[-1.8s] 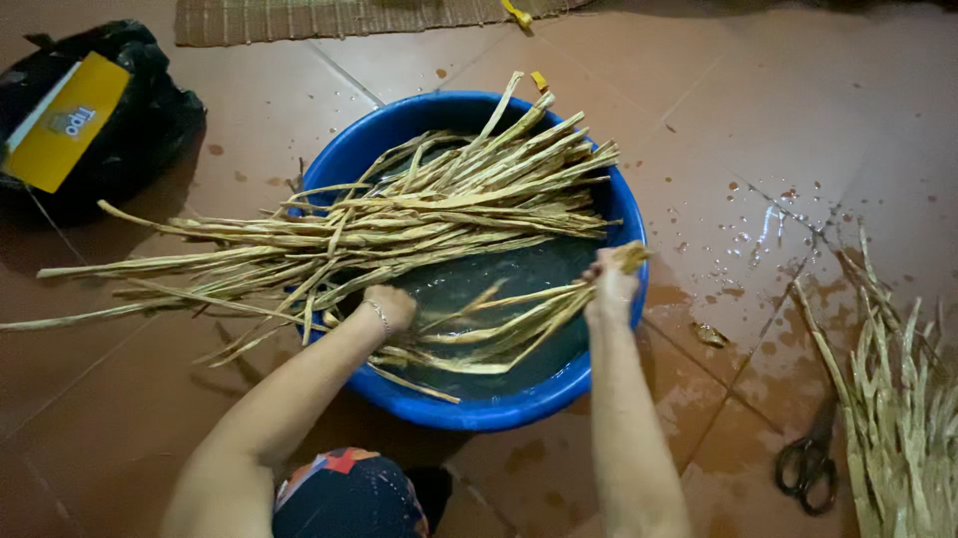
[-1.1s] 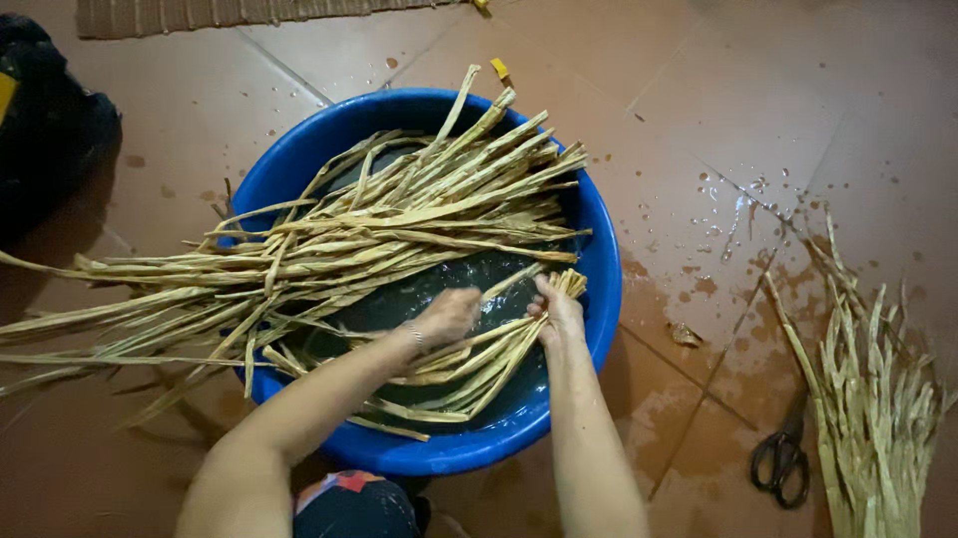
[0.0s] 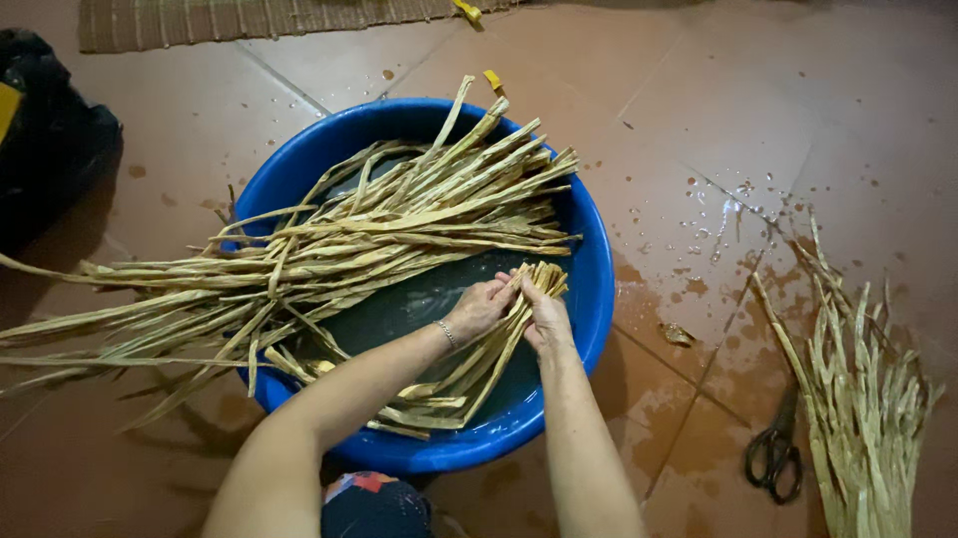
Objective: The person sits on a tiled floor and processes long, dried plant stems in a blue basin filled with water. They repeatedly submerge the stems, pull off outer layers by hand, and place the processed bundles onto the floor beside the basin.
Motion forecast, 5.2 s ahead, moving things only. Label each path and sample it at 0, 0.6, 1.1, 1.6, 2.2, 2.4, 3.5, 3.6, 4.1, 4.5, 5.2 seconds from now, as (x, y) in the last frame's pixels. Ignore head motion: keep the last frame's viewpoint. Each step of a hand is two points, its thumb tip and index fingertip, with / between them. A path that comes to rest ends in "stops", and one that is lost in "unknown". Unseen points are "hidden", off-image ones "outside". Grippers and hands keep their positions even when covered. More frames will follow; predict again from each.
bundle of dried plant stems: (482, 359) (472, 374) (468, 355) (473, 353) (464, 385) (466, 385) (469, 383) (473, 378) (506, 343) (528, 332) (483, 323)
left hand: (513, 287)/(506, 303) (501, 318)/(493, 327) (415, 351)/(408, 362) (333, 348)/(331, 347) (482, 262)/(484, 254) (489, 275)/(487, 269) (522, 300)/(515, 314) (516, 313)/(504, 321) (438, 347)/(434, 343) (383, 345)/(384, 342) (448, 378)/(460, 295)
right hand: (525, 277)/(513, 273) (533, 286)/(530, 289) (571, 266)/(575, 265) (607, 258)/(601, 269) (524, 286)/(525, 293) (529, 285)/(536, 294) (530, 287)/(526, 286) (535, 288)/(532, 287) (639, 259)/(631, 270) (692, 267)/(685, 272) (563, 270)/(566, 269)

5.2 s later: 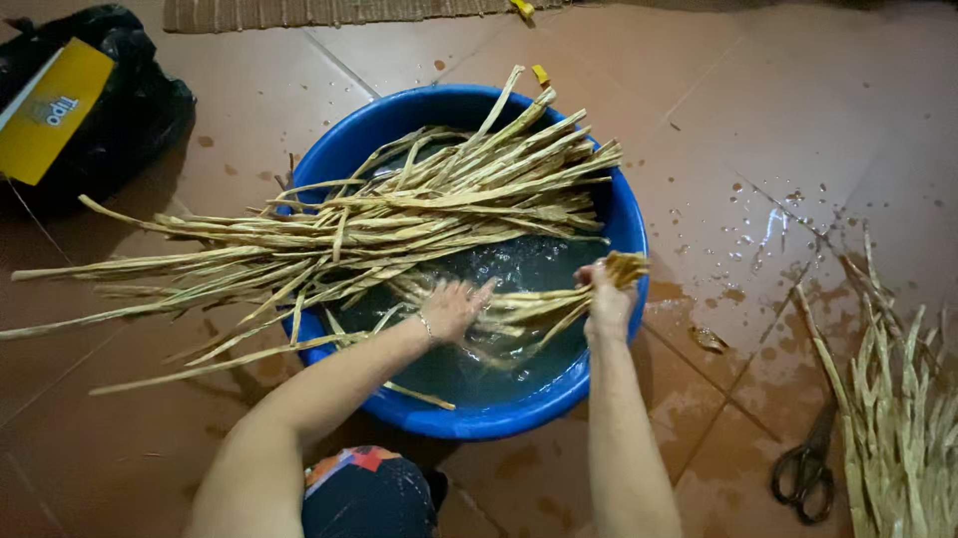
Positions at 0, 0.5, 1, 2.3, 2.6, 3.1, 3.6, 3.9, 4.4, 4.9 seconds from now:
bundle of dried plant stems: (512, 311) (495, 325) (502, 318) (461, 348) (461, 341) (469, 345) (464, 335) (463, 346) (466, 263) (463, 258)
left hand: (474, 361)/(491, 281) (455, 336)/(466, 329) (482, 374)/(489, 300) (516, 301)/(524, 281) (529, 286)/(530, 263) (554, 317)/(550, 311) (571, 304)/(582, 282) (576, 324)/(556, 313) (547, 287)/(542, 286) (544, 273)/(539, 260)
right hand: (597, 264)/(599, 264) (587, 257)/(586, 261) (602, 252)/(587, 275) (527, 299)/(549, 286) (532, 287)/(536, 302) (563, 261)/(544, 265) (560, 274)/(532, 231) (595, 279)/(594, 269) (571, 290)/(578, 286) (557, 298)/(566, 289)

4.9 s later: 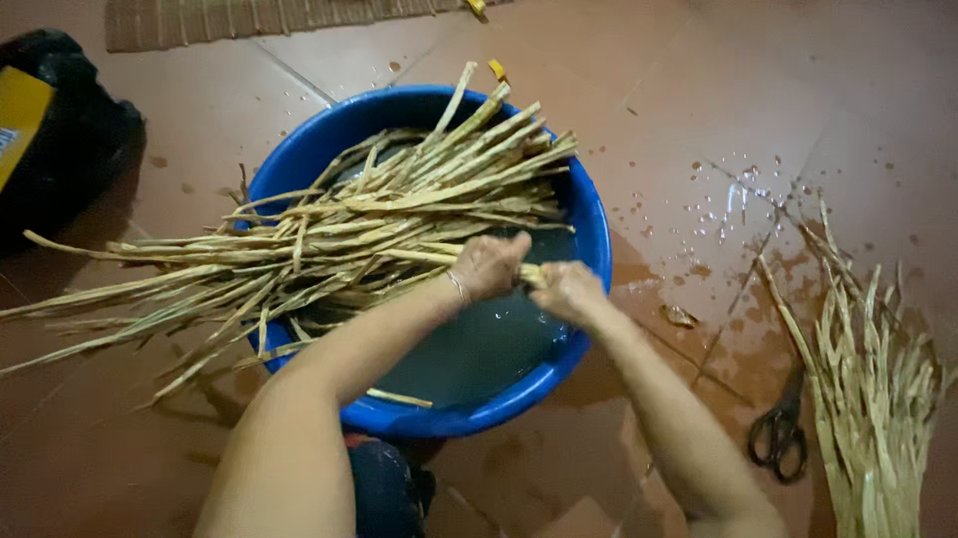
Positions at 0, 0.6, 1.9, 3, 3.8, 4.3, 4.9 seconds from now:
bundle of dried plant stems: (437, 260) (507, 282) (499, 289) (470, 206) (375, 169) (541, 187) (703, 203)
left hand: (519, 268)/(513, 256) (546, 301)/(538, 282) (543, 304)/(533, 288) (475, 134)/(470, 152) (302, 89)/(318, 113) (559, 212)/(562, 189) (548, 278)/(527, 273)
right hand: (533, 292)/(542, 283) (605, 268)/(609, 237) (545, 279)/(554, 274) (569, 267)/(558, 267) (696, 276)/(711, 269) (589, 174)/(569, 151) (882, 159)/(852, 161)

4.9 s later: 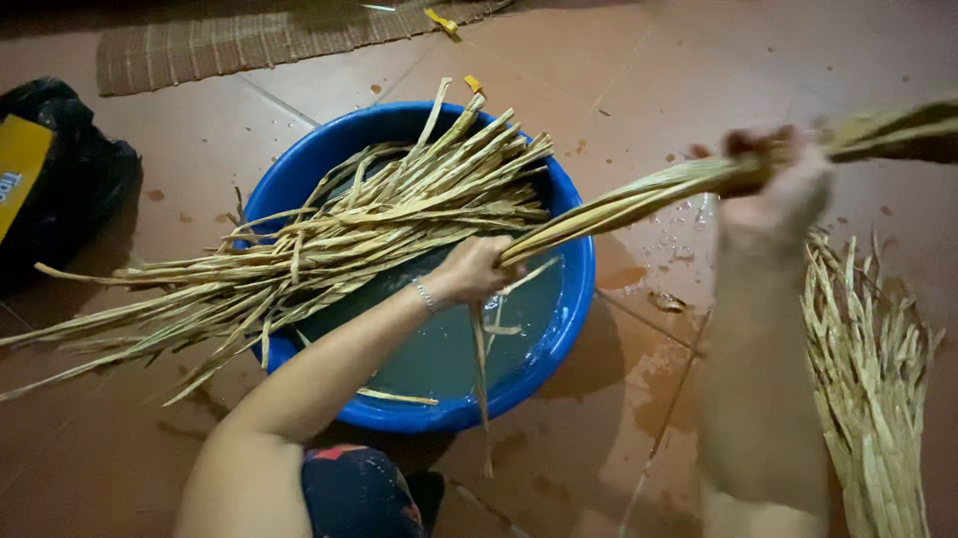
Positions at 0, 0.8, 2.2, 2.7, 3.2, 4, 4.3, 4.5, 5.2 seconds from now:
bundle of dried plant stems: (659, 188) outside (894, 481) (923, 457) hidden hidden hidden hidden hidden
bundle of dried plant stems: hidden hidden hidden hidden hidden hidden (450, 219) (437, 295) (434, 317)
left hand: (525, 271)/(506, 268) (435, 268)/(436, 275) (462, 281)/(452, 285) unknown
right hand: (809, 136)/(783, 139) outside outside (871, 514)/(901, 464) (933, 519)/outside (552, 327)/(556, 317) (505, 272)/(504, 273) (522, 243)/(509, 242) (500, 270)/(498, 271)

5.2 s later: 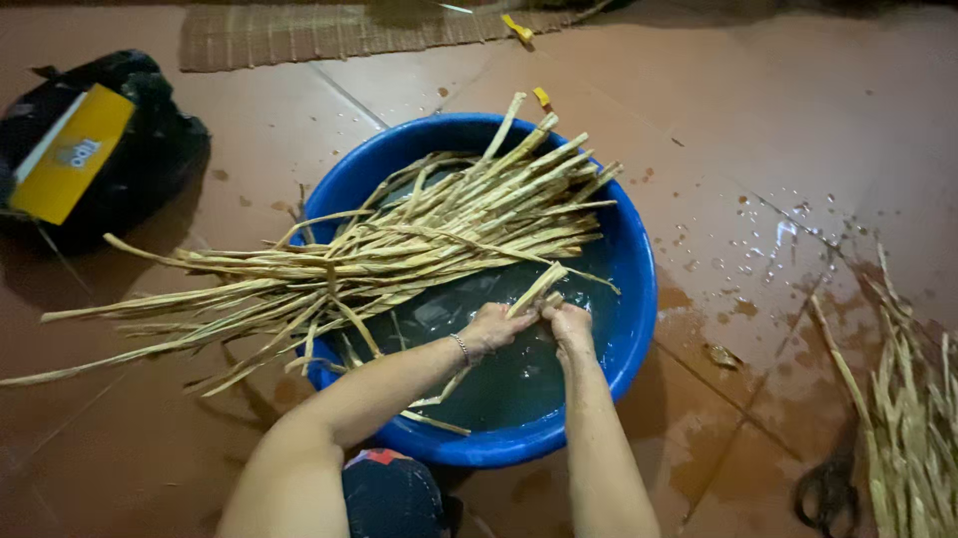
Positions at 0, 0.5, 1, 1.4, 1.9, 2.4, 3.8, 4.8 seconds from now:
bundle of dried plant stems: (472, 347) (475, 332) (491, 359) (482, 382) (480, 392) (445, 378) (481, 379) (451, 361)
left hand: (532, 320)/(523, 329) (532, 303)/(529, 282) (555, 307)/(553, 324) (533, 349)/(531, 353) (470, 400)/(465, 413) (394, 407)/(378, 393) (555, 312)/(549, 320) (395, 370)/(390, 383)
right hand: (542, 306)/(541, 306) (555, 288)/(554, 289) (554, 295)/(544, 301) (563, 300)/(558, 299) (568, 306)/(566, 298) (591, 296)/(576, 293) (559, 289)/(552, 290) (583, 293)/(577, 294)

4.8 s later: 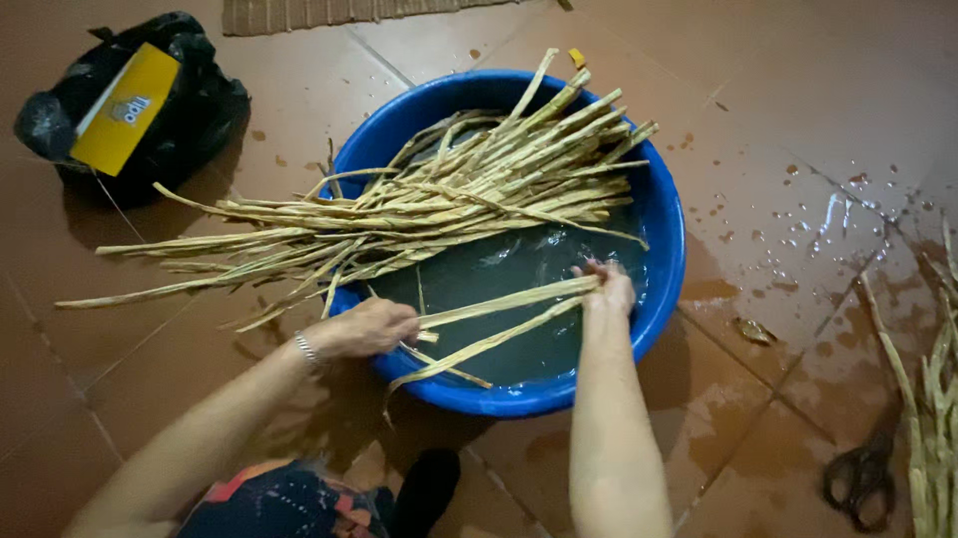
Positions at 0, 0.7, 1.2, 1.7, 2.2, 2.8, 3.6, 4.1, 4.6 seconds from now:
bundle of dried plant stems: (472, 324) (490, 328) (503, 330) (501, 334) (502, 337) (485, 324) (495, 312) (504, 279) (505, 311)
left hand: (415, 325)/(410, 339) (437, 301)/(427, 283) (564, 247)/(560, 242) (549, 288)/(546, 291) (562, 285)/(553, 291) (428, 306)/(416, 312) (483, 336)/(486, 283) (467, 271)/(470, 256) (530, 224)/(534, 217)
right hand: (609, 264)/(603, 266) (627, 259)/(617, 259) (610, 249)/(609, 264) (595, 251)/(595, 252) (595, 257)/(591, 258) (618, 263)/(616, 262) (627, 250)/(620, 252) (608, 252)/(600, 254) (592, 250)/(594, 255)

